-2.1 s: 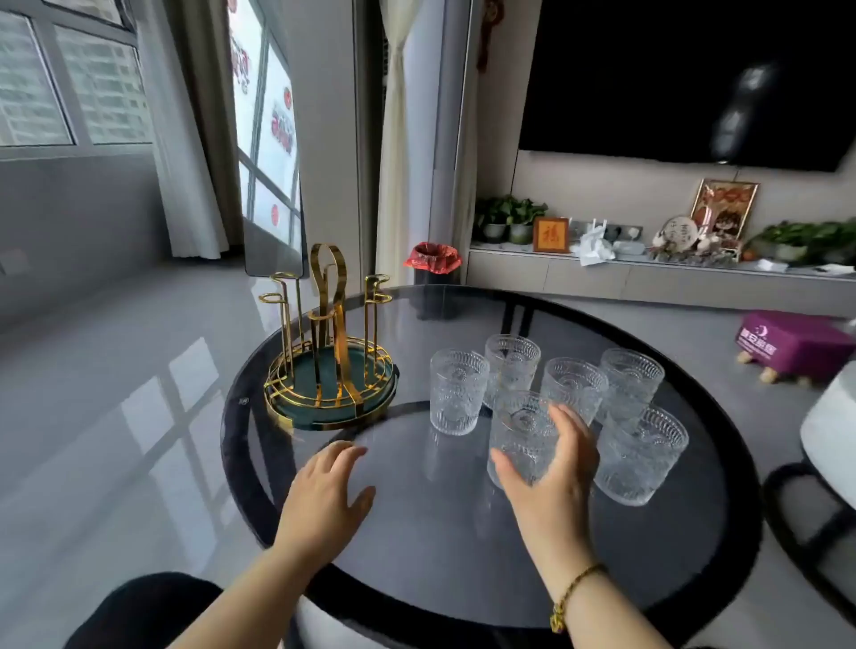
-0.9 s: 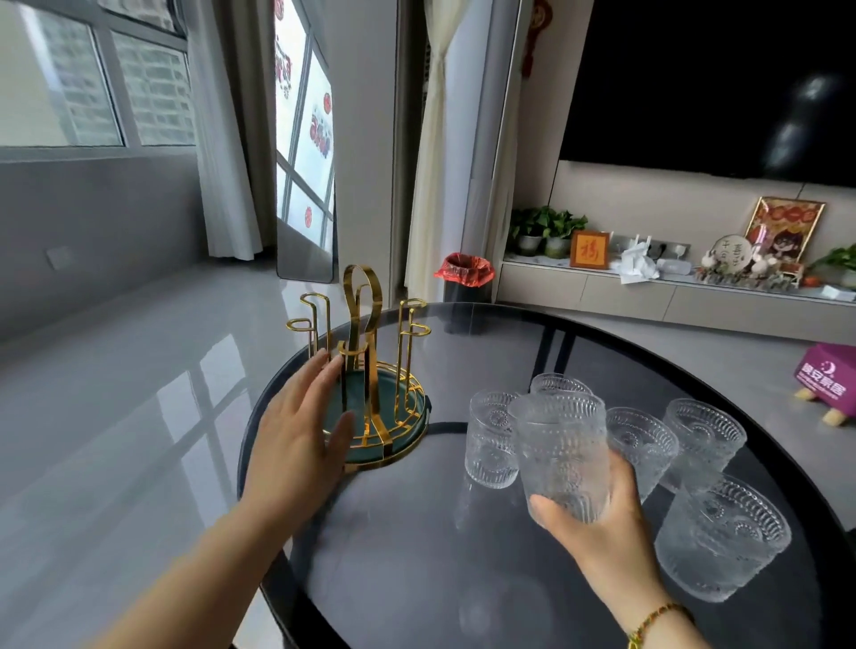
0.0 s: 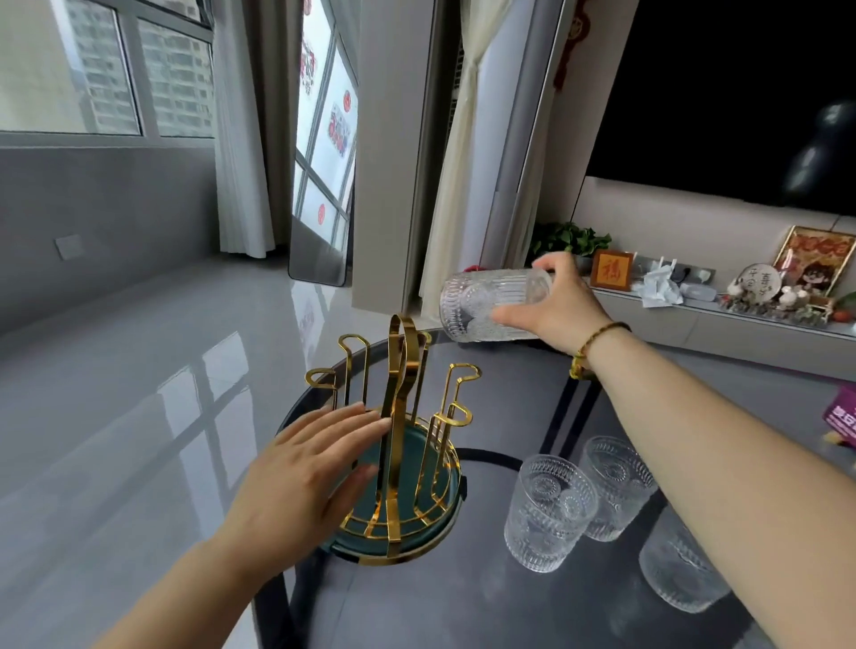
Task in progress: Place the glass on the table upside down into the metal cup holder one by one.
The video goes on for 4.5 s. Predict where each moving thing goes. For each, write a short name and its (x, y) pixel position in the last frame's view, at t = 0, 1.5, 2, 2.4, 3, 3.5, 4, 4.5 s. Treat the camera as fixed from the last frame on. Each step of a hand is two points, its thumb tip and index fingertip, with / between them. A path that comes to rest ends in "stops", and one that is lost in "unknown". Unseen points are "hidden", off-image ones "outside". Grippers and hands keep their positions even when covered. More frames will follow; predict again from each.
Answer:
clear ribbed glass: (492, 305) (422, 366) stops
clear ribbed glass: (548, 514) (548, 514) (548, 514) (548, 514) (542, 505) (580, 455) (548, 368) (476, 369)
left hand: (390, 440)/(387, 432) (389, 404)/(406, 368) (394, 403)/(405, 370) (440, 439)/(404, 419) (433, 468)/(398, 441) (444, 453)/(402, 411) (404, 478)/(392, 426) (402, 484)/(395, 429)
right hand: (487, 309)/(526, 264) (397, 356)/(408, 311) (447, 340)/(463, 297) (554, 495)/(592, 455) (501, 535)/(564, 500) (557, 486)/(606, 433) (537, 382)/(562, 331) (462, 379)/(481, 312)

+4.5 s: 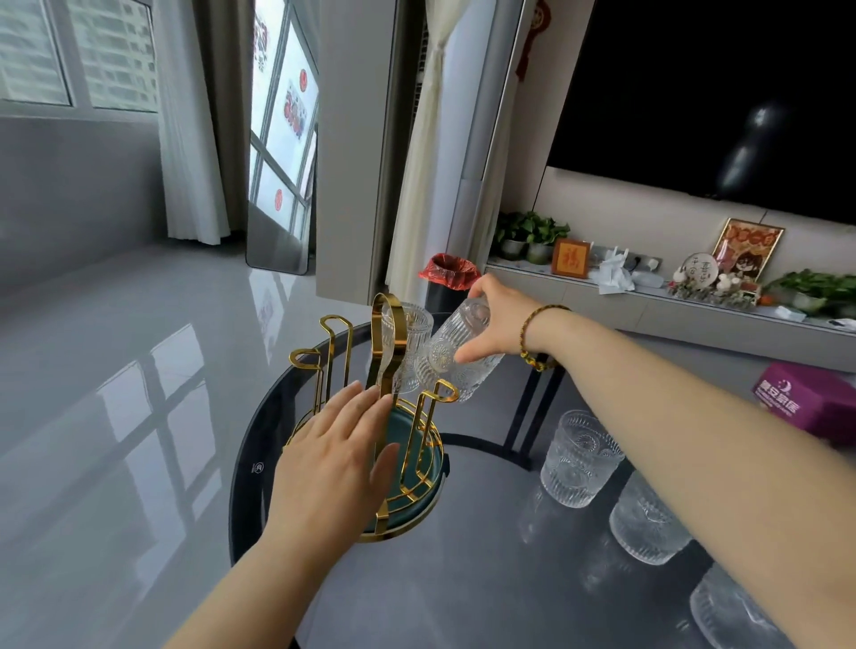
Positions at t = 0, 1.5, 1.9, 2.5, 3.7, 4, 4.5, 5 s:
clear ribbed glass: (459, 351) (447, 381) (450, 368) stops
clear ribbed glass: (580, 459) (580, 459) (580, 459) (585, 458) (544, 424) (498, 394) (442, 405) (428, 428)
left hand: (392, 465)/(382, 411) (388, 462)/(379, 409) (403, 450)/(387, 393) (411, 461)/(411, 386) (393, 447)/(380, 372) stops
right hand: (447, 360)/(463, 294) (438, 369)/(452, 304) (535, 446)/(556, 395) (537, 479)/(612, 470) (528, 455)/(538, 379) (488, 421)/(518, 348) (428, 420)/(436, 336) (403, 434)/(412, 359)

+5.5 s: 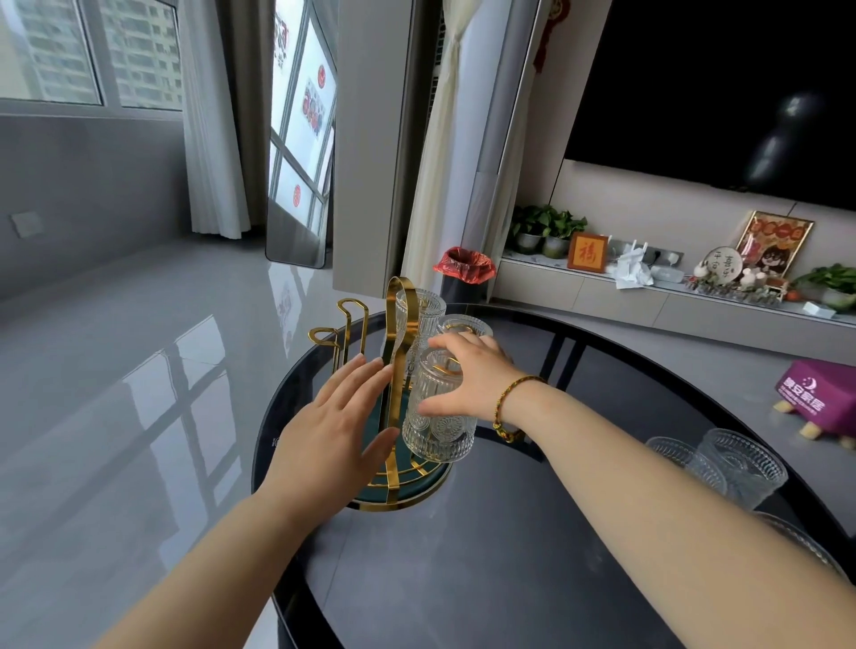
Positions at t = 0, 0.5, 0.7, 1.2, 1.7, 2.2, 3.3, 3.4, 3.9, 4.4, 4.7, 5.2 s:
clear ribbed glass: (784, 594) (784, 594) (784, 594) (779, 588) (751, 566) (610, 433) (344, 292) (343, 305) (342, 345) (341, 342) (340, 339) (345, 333)
left hand: (402, 419)/(391, 350) (461, 472)/(456, 425) (514, 549)/(515, 491) (520, 576)/(508, 518) (496, 564)/(485, 502) (354, 506)/(337, 448) (331, 499)/(335, 428) (346, 484)/(334, 427) (348, 456)/(339, 417) (351, 454)/(344, 425) (352, 459)/(340, 421) (348, 474)/(338, 436)
right hand: (411, 403)/(421, 336) (514, 448)/(522, 401) (618, 544)/(630, 510) (708, 598)/(822, 587) (695, 574)/(759, 529) (566, 466)/(615, 402) (334, 304)/(331, 236) (334, 316)/(330, 252) (337, 353)/(327, 301) (334, 347)/(320, 293) (330, 344)/(318, 284) (345, 309)/(339, 261)

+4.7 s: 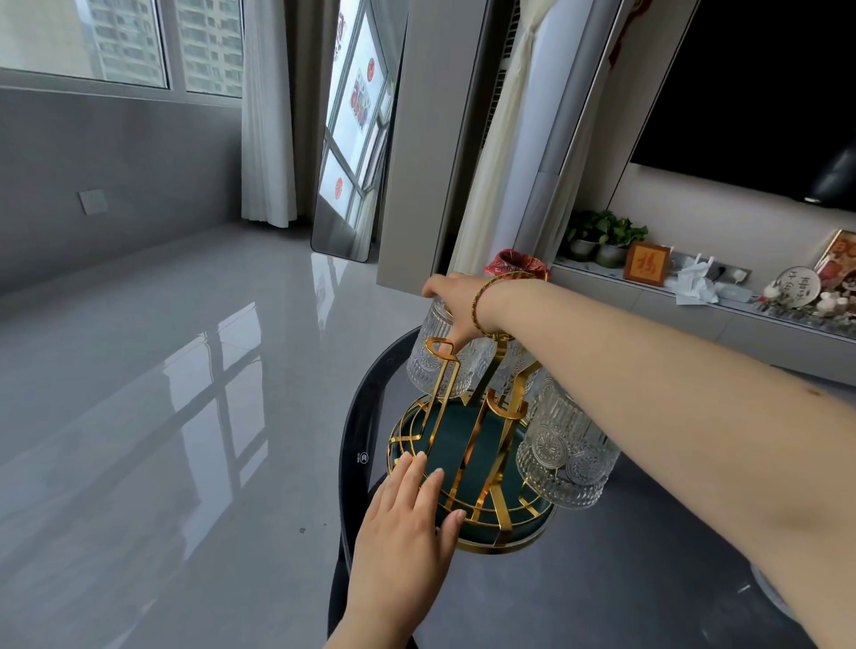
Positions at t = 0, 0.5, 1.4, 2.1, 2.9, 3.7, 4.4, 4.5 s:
clear ribbed glass: (445, 351) (459, 337) stops
clear ribbed glass: (827, 571) (827, 571) (827, 571) (820, 554) (505, 296) (433, 385) stops
left hand: (465, 493)/(443, 444) (457, 510)/(443, 462) (638, 619)/(622, 568) (581, 609)/(577, 569) (483, 551)/(458, 476) (480, 548)/(456, 474) (484, 555)/(460, 479) (476, 591)/(465, 515)
right hand: (436, 356)/(421, 287) (478, 322)/(467, 265) (814, 636)/outside (787, 597)/(855, 550) (524, 320)/(516, 205) (422, 391)/(414, 309) (423, 373)/(433, 298) (460, 362)/(461, 290)

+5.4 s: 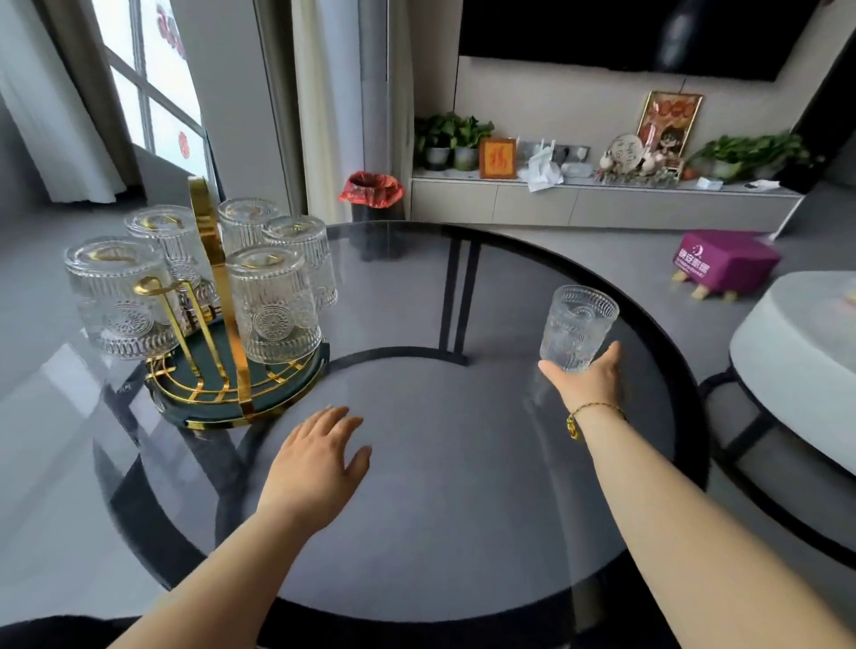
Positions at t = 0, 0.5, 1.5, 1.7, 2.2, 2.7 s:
clear ribbed glass: (576, 329) (577, 325) (243, 214) (189, 235) (171, 293) (176, 324)
left hand: (373, 436)/(362, 400) (375, 434)/(366, 398) (175, 427)/(150, 379) (177, 423)/(158, 371) (167, 432)/(159, 375) (177, 431)/(155, 373)
right hand: (540, 362)/(613, 342) (543, 347)/(590, 340) (215, 237)/(252, 146) (148, 246)/(169, 139) (115, 295)/(112, 209) (127, 324)/(124, 247)

